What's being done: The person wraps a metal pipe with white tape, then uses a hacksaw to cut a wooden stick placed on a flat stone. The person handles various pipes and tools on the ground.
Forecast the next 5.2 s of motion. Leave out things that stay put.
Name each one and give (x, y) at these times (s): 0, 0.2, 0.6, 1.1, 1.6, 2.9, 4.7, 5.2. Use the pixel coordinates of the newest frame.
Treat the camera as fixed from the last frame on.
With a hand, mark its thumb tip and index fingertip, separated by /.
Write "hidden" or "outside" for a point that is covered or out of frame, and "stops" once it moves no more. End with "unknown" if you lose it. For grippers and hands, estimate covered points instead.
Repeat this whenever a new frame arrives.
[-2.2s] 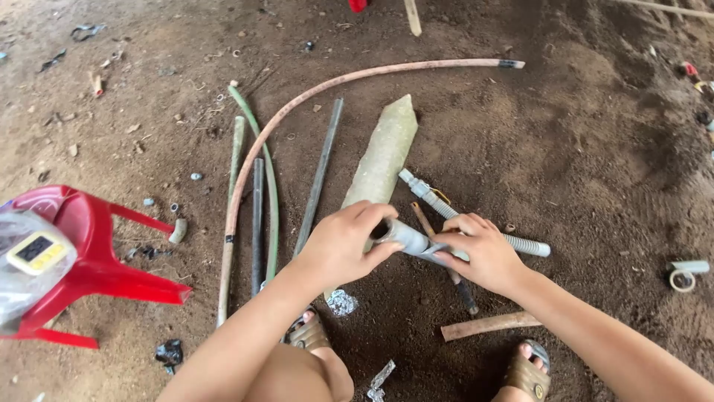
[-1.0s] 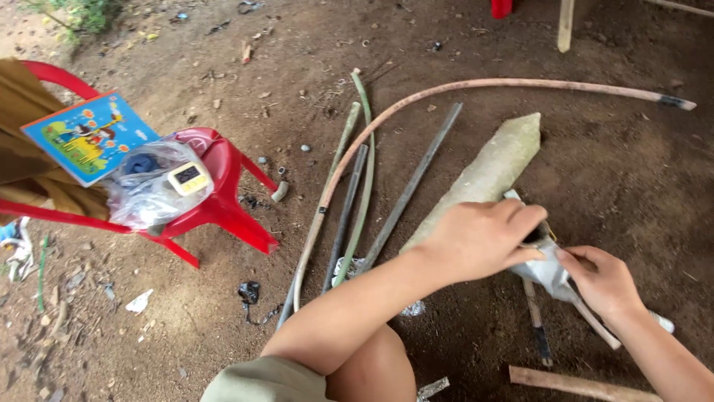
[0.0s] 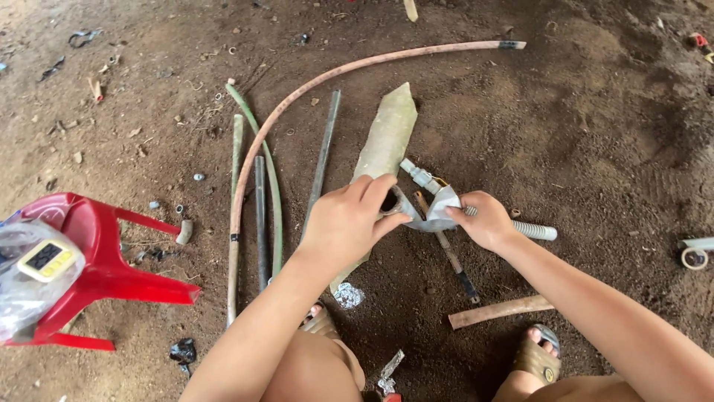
roll of silver foil tape: (397, 205) (398, 204) (400, 205) (400, 206) (400, 207) (390, 209) (157, 199) (215, 239)
piece of silver foil tape: (442, 210) (442, 210) (441, 213) (442, 217) (450, 231) (494, 208) (528, 208) (530, 217)
left hand: (404, 218)/(391, 180) (404, 219)/(391, 180) (404, 217)/(392, 180) (405, 218)/(393, 182) (406, 218)/(393, 182) (391, 214)/(366, 188) (127, 288)/(145, 288) (204, 298)/(216, 288)
right hand: (452, 211)/(458, 218) (450, 212)/(458, 217) (448, 231)/(455, 220) (451, 218)/(452, 223) (453, 219)/(455, 227) (519, 204)/(521, 206) (548, 193)/(540, 195) (557, 206)/(563, 209)

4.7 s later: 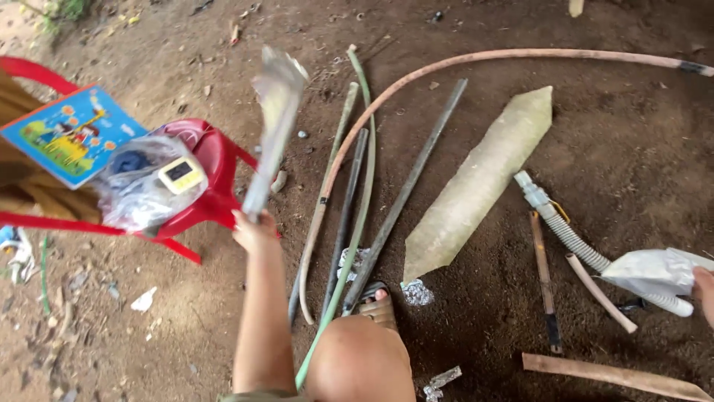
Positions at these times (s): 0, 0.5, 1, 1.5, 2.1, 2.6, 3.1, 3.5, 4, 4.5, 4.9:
roll of silver foil tape: (273, 136) (303, 188) (305, 203) (303, 211) stops
piece of silver foil tape: (656, 271) (669, 286) (667, 320) outside outside (712, 395) outside outside (713, 359) (684, 350) (684, 352)
hacksaw blade: (544, 279) (544, 279) (544, 279) (544, 279) (547, 279) (562, 278) (650, 143) (595, 125) (577, 158) (568, 154) (579, 153)
left hand: (233, 209)/(245, 213) (283, 238)/(294, 232) (311, 232)/(317, 230) (554, 308)/(529, 302) (552, 331)/(544, 339) (575, 321)/(564, 320) (701, 263)/(679, 257) outside/(710, 294) (713, 301)/(702, 305) (693, 305)/(694, 304) (702, 318)/(698, 310)
right hand: (694, 264)/(679, 262) outside (705, 311)/(695, 312) (689, 356)/(687, 362) (693, 364)/(689, 365) (690, 345)/(693, 354) outside outside outside outside outside

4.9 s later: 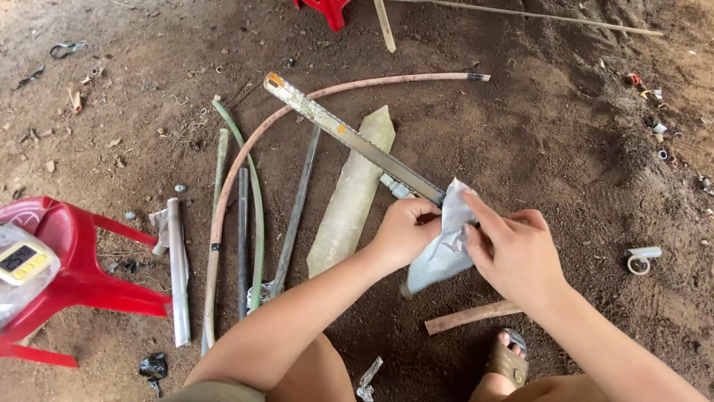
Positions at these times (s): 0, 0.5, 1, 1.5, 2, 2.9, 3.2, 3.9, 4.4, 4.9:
piece of silver foil tape: (444, 243) (449, 266) (447, 274) (449, 283) (463, 205) (486, 191) (493, 196) (458, 188) (486, 216) (417, 228)
hacksaw blade: (357, 142) (360, 140) (378, 127) (383, 132) (475, 98) (434, 103) (448, 102) (402, 99) (431, 101) (454, 111)
left hand: (445, 219)/(446, 216) (444, 227)/(447, 224) (443, 231)/(448, 232) (447, 236)/(453, 232) (473, 225)/(478, 223) (446, 194)/(456, 191) (448, 198)/(459, 193) (408, 167)/(422, 171) (424, 176)/(438, 183) (445, 186)/(457, 196)
right hand: (476, 227)/(466, 196) (472, 222)/(465, 209) (470, 229)/(464, 217) (473, 231)/(469, 225) (496, 192)/(491, 196) (457, 193)/(453, 199) (459, 199)/(459, 203) (549, 163)/(535, 165) (477, 192)/(456, 188) (434, 205)/(440, 188)

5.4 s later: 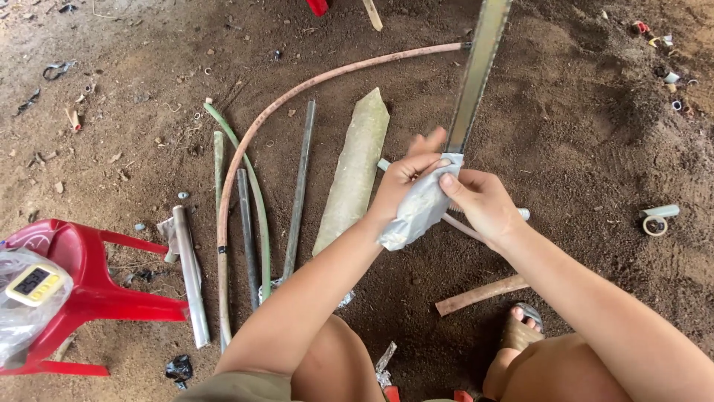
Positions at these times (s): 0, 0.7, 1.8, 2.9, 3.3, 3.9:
piece of silver foil tape: (421, 204) (432, 198) (462, 165) (452, 170) (443, 167) (443, 163)
hacksaw blade: (475, 80) (451, 73) (490, 64) (425, 67) (418, 65) (409, 52)
left hand: (444, 167)/(453, 156) (423, 146)/(437, 156) (453, 179)/(447, 157) (455, 179)/(456, 181) (445, 169)/(451, 173) (432, 162)/(439, 164)
right hand: (433, 173)/(433, 188) (449, 169)/(452, 198) (458, 158)/(451, 174) (459, 164)/(440, 175) (467, 166)/(459, 118) (461, 162)/(452, 171)

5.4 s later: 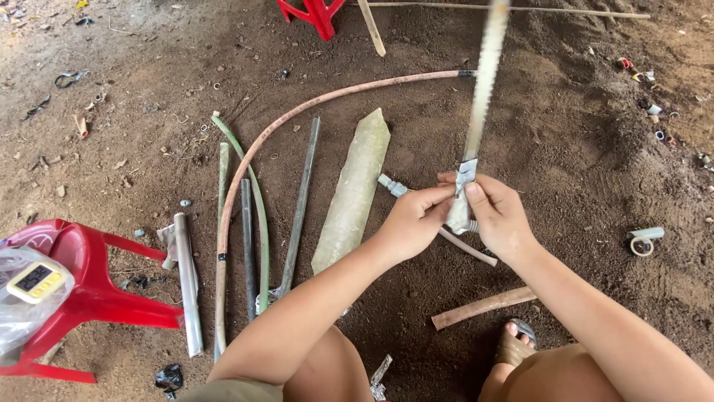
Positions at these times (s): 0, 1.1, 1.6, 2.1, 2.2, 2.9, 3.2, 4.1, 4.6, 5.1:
piece of silver foil tape: (462, 197) (459, 196) (452, 207) (465, 206) (471, 200) (474, 183) (470, 186) (472, 185) (474, 184) (476, 191)
hacksaw blade: (483, 95) (474, 89) (476, 92) (501, 89) (513, 90) (505, 77) (493, 79) (493, 79) (489, 77) (514, 83)
left hand: (450, 203)/(464, 191) (446, 201)/(449, 208) (445, 201)/(442, 214) (462, 205)/(454, 214) (455, 198)/(451, 204) (475, 212)/(471, 198) (469, 205)/(467, 202) (468, 198)/(463, 202) (472, 198)/(466, 201) (471, 205)/(469, 200)
right hand: (466, 180)/(447, 185) (467, 186)/(462, 202) (463, 189)/(450, 207) (475, 186)/(452, 192) (481, 180)/(458, 185) (481, 174)/(466, 173) (474, 181)/(463, 178) (453, 165)/(439, 167) (455, 167)/(441, 167) (468, 162)/(450, 169)

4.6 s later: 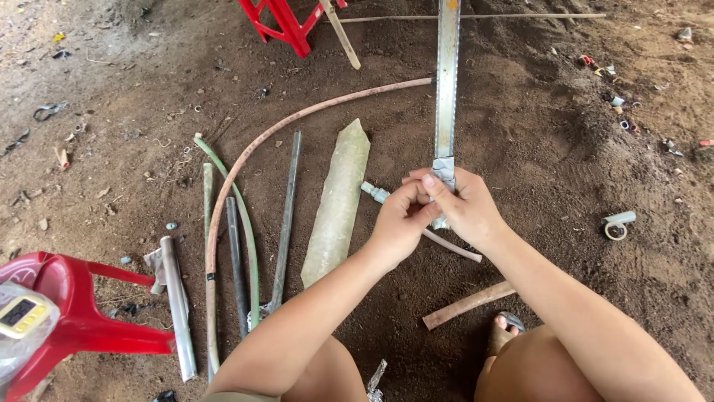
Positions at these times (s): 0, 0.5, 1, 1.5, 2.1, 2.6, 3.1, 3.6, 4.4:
piece of silver foil tape: (443, 188) (445, 194) (446, 194) (449, 197) (438, 191) (432, 186) (428, 186) (409, 178) (409, 176)
hacksaw blade: (446, 87) (469, 92) (473, 92) (476, 93) (450, 91) (442, 93) (434, 93) (377, 97) (375, 102)
left hand: (443, 201)/(438, 205) (443, 208)/(441, 203) (441, 207)/(443, 200) (445, 210)/(445, 204) (436, 202)/(434, 204) (428, 196)/(421, 204) (427, 200)/(422, 203) (415, 191)/(412, 195) (418, 190)/(413, 190)
right hand: (423, 173)/(412, 174) (434, 167)/(419, 175) (435, 164)/(418, 175) (445, 159)/(427, 173) (435, 174)/(425, 191) (423, 184)/(419, 201) (413, 178)/(414, 200) (411, 195)/(424, 222) (411, 204)/(409, 221)

